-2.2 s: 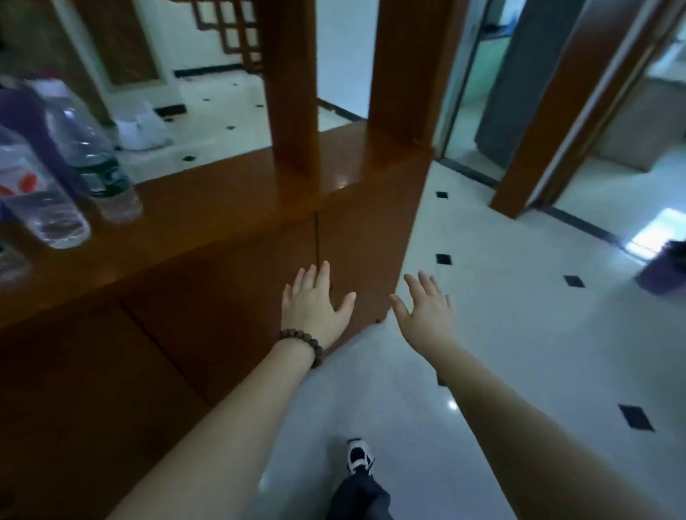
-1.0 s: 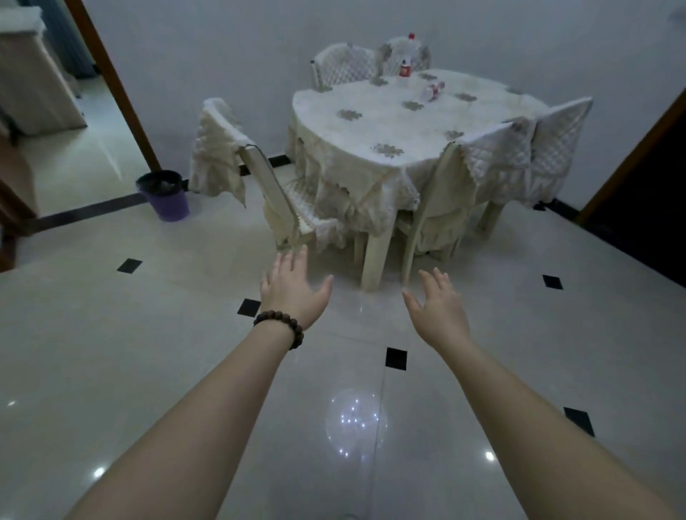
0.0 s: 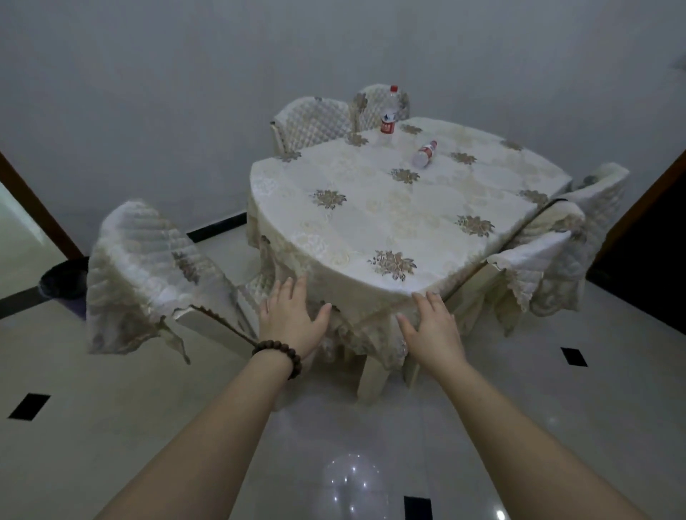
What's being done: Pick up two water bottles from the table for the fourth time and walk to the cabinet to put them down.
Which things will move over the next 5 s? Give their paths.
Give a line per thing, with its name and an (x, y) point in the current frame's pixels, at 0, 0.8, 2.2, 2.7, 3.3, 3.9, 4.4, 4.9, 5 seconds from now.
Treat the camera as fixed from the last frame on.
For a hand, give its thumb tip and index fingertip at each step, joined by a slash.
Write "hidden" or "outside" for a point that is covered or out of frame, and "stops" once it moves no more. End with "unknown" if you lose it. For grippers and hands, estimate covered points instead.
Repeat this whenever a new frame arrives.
red-capped water bottle with red and white label: (424, 154) (424, 154) (423, 138) (427, 124) (429, 129) (426, 110) (430, 105) (421, 137) (420, 138)
red-capped water bottle with red and white label: (389, 114) (389, 114) (389, 114) (389, 114) (391, 110) (389, 105) (382, 104) (372, 126) (370, 130)
left hand: (327, 299)/(300, 271) (363, 176)/(349, 161) (378, 151)/(370, 139) (396, 122)/(377, 114) (398, 117)/(383, 109) (399, 109)/(387, 106) (393, 111)/(381, 103) (384, 134)/(370, 125) (382, 139)/(368, 129)
right hand: (400, 311)/(415, 292) (408, 185)/(419, 181) (415, 144)/(429, 144) (416, 135)/(430, 129) (419, 139)/(432, 130) (415, 122)/(430, 112) (416, 119)/(434, 110) (407, 150)/(425, 143) (406, 152)/(424, 144)

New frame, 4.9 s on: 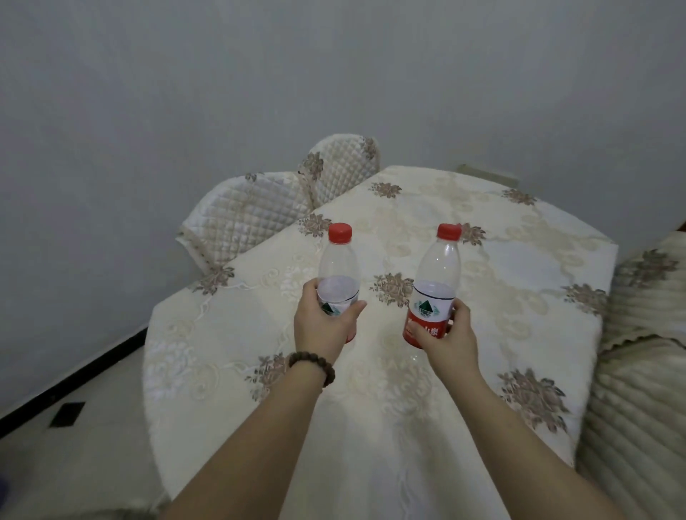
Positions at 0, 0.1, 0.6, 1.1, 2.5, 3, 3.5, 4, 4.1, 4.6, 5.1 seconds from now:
red-capped water bottle with red and white label: (433, 294) (432, 301) (464, 392) outside hidden hidden hidden hidden hidden hidden hidden
red-capped water bottle with red and white label: (339, 284) (336, 296) (325, 389) outside hidden hidden hidden hidden hidden hidden hidden
left hand: (364, 302)/(333, 283) (361, 315)/(331, 295) (359, 416)/(319, 383) outside unknown
right hand: (412, 324)/(441, 298) (411, 333)/(441, 307) (424, 448)/(471, 414) outside unknown

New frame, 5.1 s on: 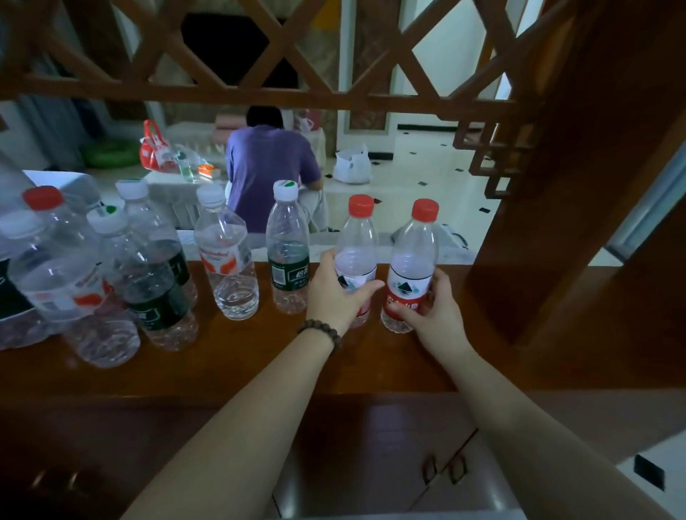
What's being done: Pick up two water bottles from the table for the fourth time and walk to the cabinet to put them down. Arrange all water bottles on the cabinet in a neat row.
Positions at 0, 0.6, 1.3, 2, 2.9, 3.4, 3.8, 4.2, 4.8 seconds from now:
red-capped water bottle with red and white label: (411, 268) (401, 284) stops
red-capped water bottle with red and white label: (356, 261) (348, 278) stops
white-capped bottle with orange and white label: (70, 292) (70, 292) (70, 292) (78, 294) (51, 274) (40, 271) stops
red-capped water bottle with red and white label: (70, 231) (70, 231) (70, 231) (70, 231) (88, 238) (74, 222) stops
small white-capped bottle with green label: (145, 281) (145, 281) (145, 281) (145, 281) (145, 281) (145, 281) (124, 270) (101, 276) (92, 269)
small white-capped bottle with green label: (159, 244) (159, 244) (159, 244) (159, 244) (159, 244) (159, 244) (157, 244) (125, 240) (125, 223)
left hand: (383, 280)/(344, 250) (366, 275)/(331, 242) (59, 342)/outside (86, 290)/(7, 260) (61, 268)/outside (141, 253)/(41, 194) (143, 258)/(75, 221) (121, 266)/(46, 232) (109, 260)/(20, 234)
right hand: (388, 307)/(421, 269) (425, 302)/(454, 258) (202, 311)/(198, 254) (38, 209)/(8, 172) (48, 197)/(32, 177) (92, 176)/(67, 128) (131, 198)/(124, 180) (94, 189)/(85, 173) (106, 189)/(89, 143)

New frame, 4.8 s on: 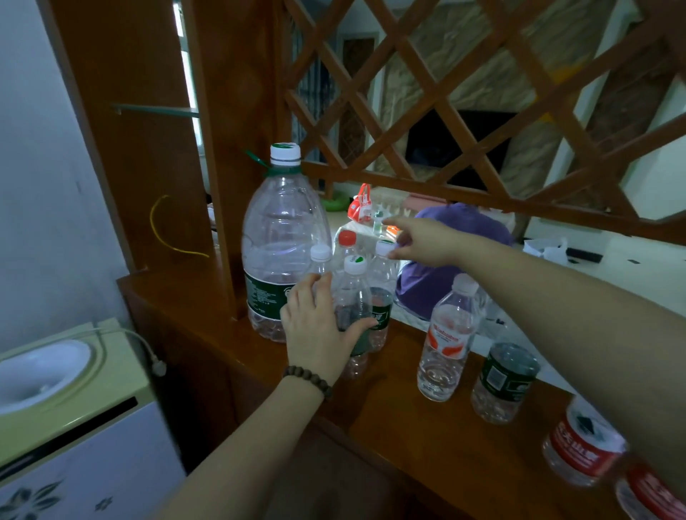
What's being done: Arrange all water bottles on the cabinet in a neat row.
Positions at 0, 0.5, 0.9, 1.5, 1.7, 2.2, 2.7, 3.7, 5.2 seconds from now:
red-capped water bottle with red and white label: (652, 493) (652, 493) (652, 493) (652, 493) (652, 493) (652, 493) (652, 493) (598, 368) (466, 333)
red-capped water bottle with red and white label: (586, 434) (586, 434) (586, 434) (586, 434) (586, 434) (586, 434) (586, 434) (468, 368) (423, 351)
white-capped bottle with orange and white label: (448, 339) (448, 339) (440, 336) (390, 336) (391, 334) stops
small white-capped bottle with green label: (506, 370) (506, 370) (512, 341) (417, 312) (414, 310) (414, 294) stops
left hand: (375, 314)/(329, 275) (495, 334)/(441, 270) (469, 329)/(435, 292) (416, 330)/(383, 290) (416, 329)/(377, 286) (441, 332)/(401, 294) (677, 424)/(592, 316) (502, 363)/(452, 318) (456, 374)/(408, 348)
right hand: (386, 257)/(383, 220) (516, 303)/(508, 260) (519, 295)/(517, 278) (413, 271)/(412, 251) (412, 268)/(408, 249) (436, 279)/(428, 246) outside (578, 314)/(580, 291) (466, 299)/(461, 275)

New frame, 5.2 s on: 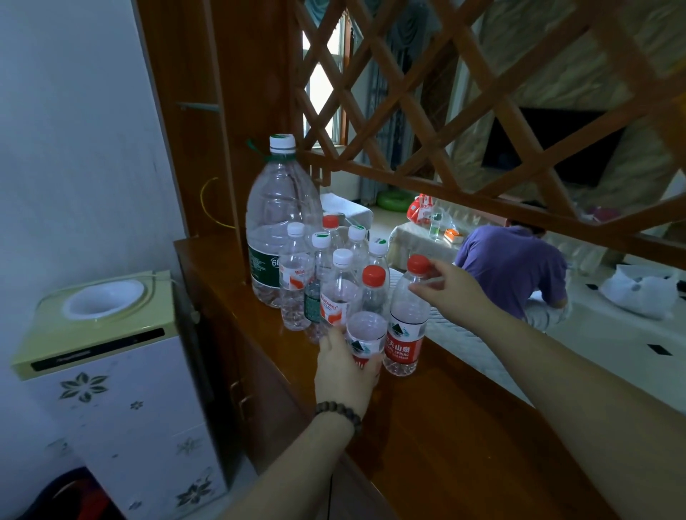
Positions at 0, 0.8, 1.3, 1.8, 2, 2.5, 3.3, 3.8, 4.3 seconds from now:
left hand: (385, 351)/(348, 320) (380, 345)/(313, 295) (291, 297)/(282, 282) (297, 296)/(289, 275) (300, 296)/(292, 277) (296, 286)/(283, 272) (320, 299)/(290, 267) (323, 312)/(305, 293) (344, 328)/(323, 301)
right hand: (406, 284)/(415, 263) (372, 253)/(361, 239) (290, 229)/(289, 220) (307, 205)/(309, 199) (319, 227)/(322, 222) (323, 218)/(331, 210) (310, 243)/(311, 239) (337, 219)/(342, 212) (363, 256)/(362, 251)

